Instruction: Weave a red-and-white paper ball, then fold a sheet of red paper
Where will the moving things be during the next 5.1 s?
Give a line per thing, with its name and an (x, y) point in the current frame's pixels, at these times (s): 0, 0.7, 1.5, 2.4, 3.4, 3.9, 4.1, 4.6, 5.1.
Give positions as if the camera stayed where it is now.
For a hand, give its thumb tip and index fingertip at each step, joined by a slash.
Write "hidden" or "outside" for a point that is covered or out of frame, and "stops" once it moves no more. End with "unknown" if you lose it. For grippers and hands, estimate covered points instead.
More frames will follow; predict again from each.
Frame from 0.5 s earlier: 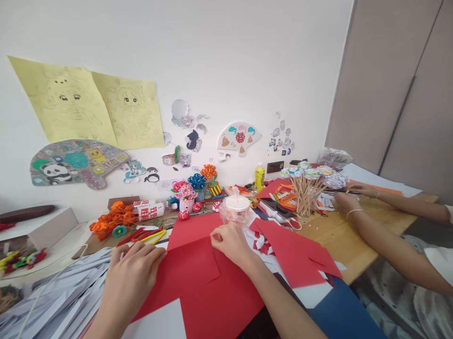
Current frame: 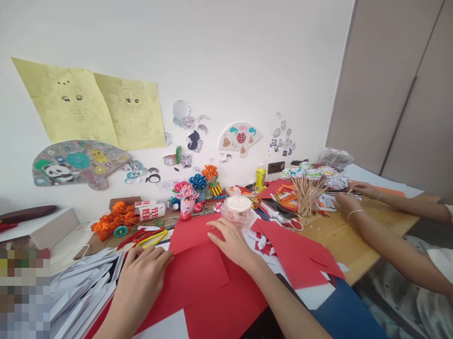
red paper sheet: (185, 277) (193, 290) (191, 288) (188, 282) (193, 288) (200, 294) (201, 297) (181, 283) (169, 256)
left hand: (160, 259)/(172, 265) (185, 257)/(187, 268) (181, 263)/(183, 271) (160, 263)/(161, 268) (182, 258)/(186, 262) (190, 260)/(189, 271) (190, 259)/(189, 271) (167, 250)/(167, 259) (156, 238)/(156, 243)
right hand: (211, 234)/(208, 227) (197, 261)/(195, 258) (209, 248)/(206, 258) (212, 246)/(208, 254) (203, 255)/(196, 256) (202, 262)/(200, 267) (205, 263)/(202, 267) (214, 257)/(213, 261) (209, 231)/(206, 237)

